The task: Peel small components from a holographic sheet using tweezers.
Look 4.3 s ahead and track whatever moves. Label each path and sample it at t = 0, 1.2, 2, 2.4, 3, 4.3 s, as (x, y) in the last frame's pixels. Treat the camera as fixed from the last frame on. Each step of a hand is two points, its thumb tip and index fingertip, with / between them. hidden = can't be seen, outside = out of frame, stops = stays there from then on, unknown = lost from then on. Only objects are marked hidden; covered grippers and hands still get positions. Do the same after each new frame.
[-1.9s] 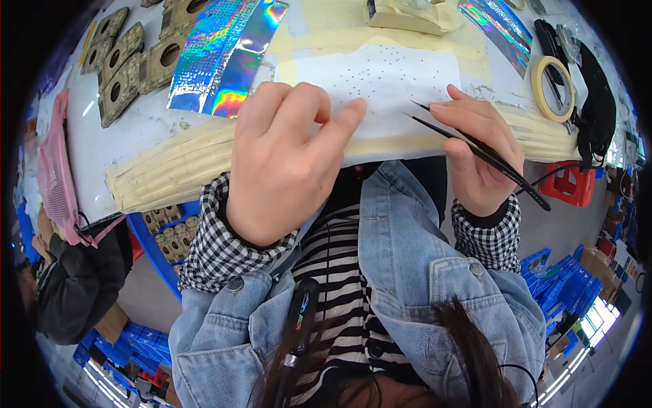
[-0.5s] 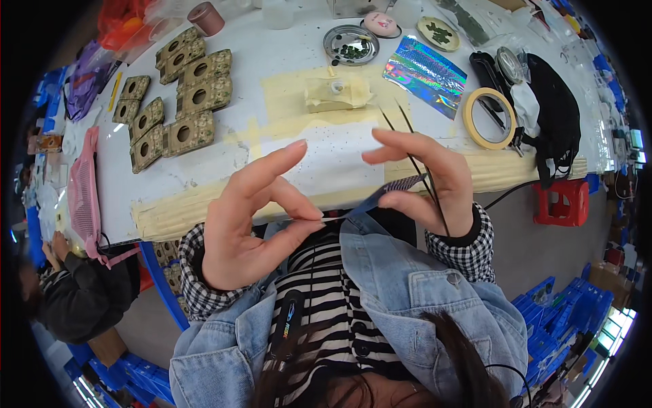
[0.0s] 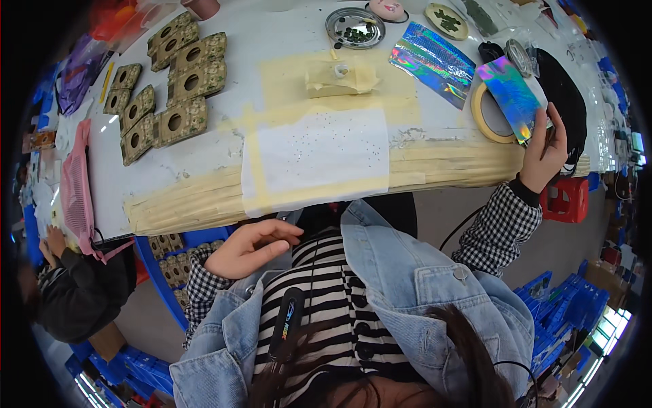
black tweezers: hidden (494, 121) (428, 244) (435, 235) (438, 205) (393, 250)
large holographic sheet: (433, 63) (461, 54) (359, 185) (322, 189) (329, 181) (300, 167)
left hand: (287, 248)/(298, 231) (287, 200)/(278, 179) (373, 284)/(393, 193) (329, 212)/(353, 187) (333, 222)/(341, 194) (326, 207)/(320, 192)
right hand: (543, 112)/(548, 107) (482, 92)/(490, 91) (416, 244)/(422, 249) (387, 221)/(412, 226) (389, 196)/(422, 191) (364, 268)/(380, 199)

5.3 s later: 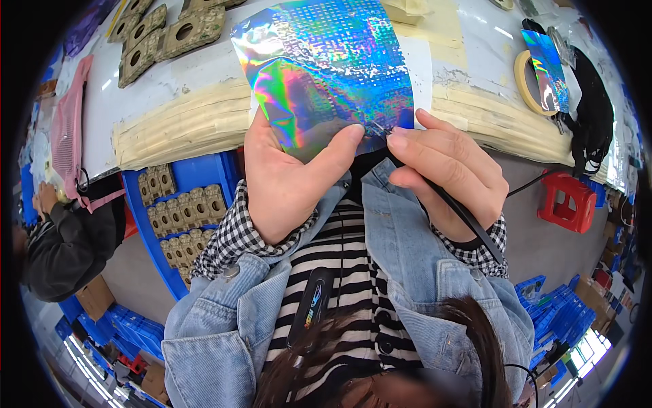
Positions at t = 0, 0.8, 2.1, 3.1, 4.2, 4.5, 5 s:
black tweezers: (445, 197) (437, 209) (434, 215) (450, 166) (467, 132) (470, 120) (461, 132)
large holographic sheet: (326, 79) (333, 86) (331, 84) (281, 66) (292, 64) stops
left hand: (356, 131)/(331, 84) (355, 130)/(337, 95) (355, 123)/(338, 92) (302, 107)/(274, 77) (309, 107)/(283, 74) stops
right hand: (391, 180)/(397, 142) (384, 176)/(389, 145) (379, 182)/(383, 149) (407, 141)/(412, 113) (420, 119)/(425, 93) (425, 108)/(427, 87) (421, 109)/(419, 93)

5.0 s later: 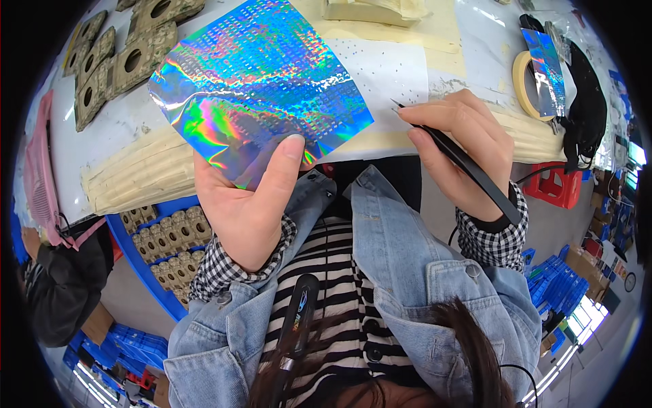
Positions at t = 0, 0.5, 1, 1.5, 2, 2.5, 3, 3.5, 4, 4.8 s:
black tweezers: (461, 160) (485, 143) (426, 199) (412, 207) (407, 211) (400, 212) (386, 226) (387, 231) (392, 230) (440, 168)
left hand: (284, 138)/(255, 107) (284, 140)/(252, 103) (301, 141)/(267, 98) (302, 141)/(269, 93) (302, 144)/(268, 91) (301, 145)/(267, 91) (291, 138)/(269, 93) (299, 143)/(262, 89) (299, 143)/(262, 88) (281, 138)/(254, 93)
right hand: (415, 131)/(414, 115) (430, 128)/(430, 113) (361, 199)/(362, 134) (344, 196)/(333, 145) (341, 194)/(324, 150) (340, 190)/(320, 150) (327, 183)/(317, 150) (327, 187)/(315, 156) (330, 190)/(321, 157) (395, 135)/(397, 109)

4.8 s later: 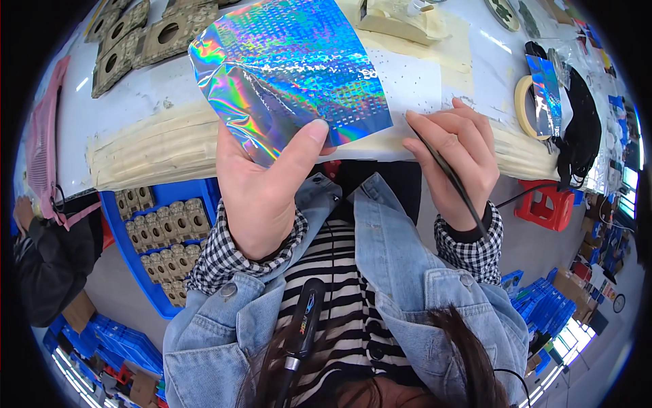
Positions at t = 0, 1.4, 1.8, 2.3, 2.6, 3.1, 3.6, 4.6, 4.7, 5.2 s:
black tweezers: (448, 173) (446, 177) (460, 174) (428, 211) (419, 210) (416, 209) (414, 208) (414, 214) (414, 215) (456, 179)
left hand: (313, 126)/(289, 83) (310, 122)/(293, 82) (312, 123)/(293, 83) (326, 131)/(302, 90) (329, 127)/(301, 82) (327, 132)/(301, 86) (327, 131)/(298, 79) (325, 126)/(295, 79) (323, 125)/(294, 79) (307, 120)/(294, 87)
right hand: (409, 141)/(415, 117) (406, 147)/(410, 124) (410, 148)/(421, 122) (361, 189)/(367, 149) (353, 186)/(358, 144) unknown

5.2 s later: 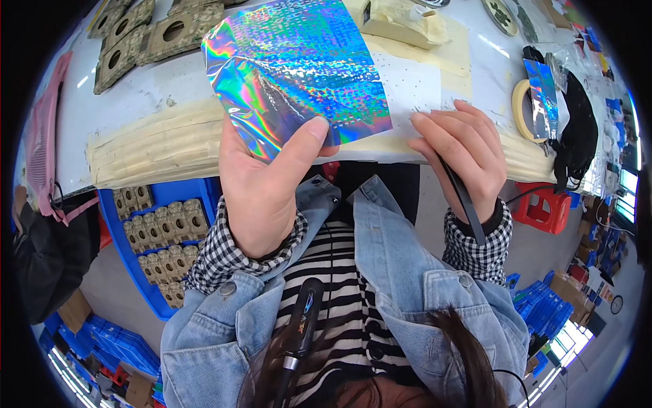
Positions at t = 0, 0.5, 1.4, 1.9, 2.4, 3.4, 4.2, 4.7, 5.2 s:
black tweezers: (454, 181) (451, 175) (415, 212) (415, 205) (428, 187) (406, 216) (402, 218) (403, 218) (410, 213)
left hand: (310, 121)/(297, 88) (309, 124)/(295, 87) (322, 124)/(315, 97) (324, 125)/(315, 94) (331, 130)/(317, 95) (327, 127)/(307, 79) stops
right hand: (414, 141)/(420, 118) (410, 144)/(417, 120) (349, 180)/(354, 138) (351, 178)/(351, 134) (362, 176)/(360, 127) (345, 189)/(347, 149) stops

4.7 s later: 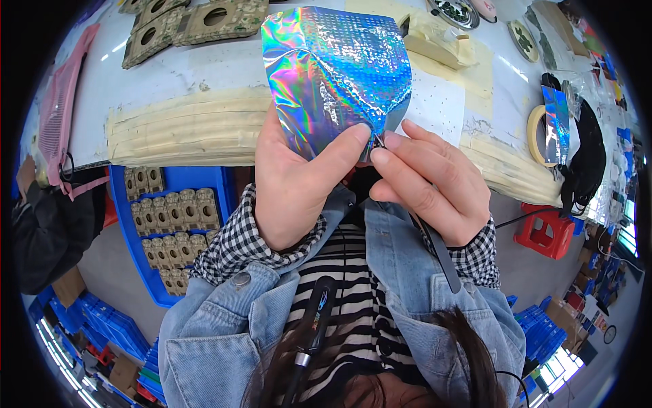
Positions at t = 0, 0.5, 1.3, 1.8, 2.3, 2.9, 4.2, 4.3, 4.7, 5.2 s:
black tweezers: (424, 224) (430, 221) (446, 224) (458, 194) (453, 190) (482, 206) (435, 212) (434, 212) (429, 215) (420, 222)
left hand: (361, 129)/(341, 87) (361, 130)/(341, 86) (361, 132)/(341, 88) (339, 120)/(325, 86) (338, 118)/(328, 85) (354, 124)/(337, 86) (357, 135)/(338, 93) (358, 134)/(339, 92) (354, 135)/(344, 92) (358, 127)/(336, 83)
right hand: (370, 188)/(380, 153) (372, 192)/(381, 154) (384, 196)/(394, 156) (421, 153)/(431, 135) (420, 148)/(431, 128) (426, 183)/(443, 139) (378, 192)/(381, 144) (376, 189)/(380, 146) (372, 184)/(381, 145) (367, 182)/(374, 150)

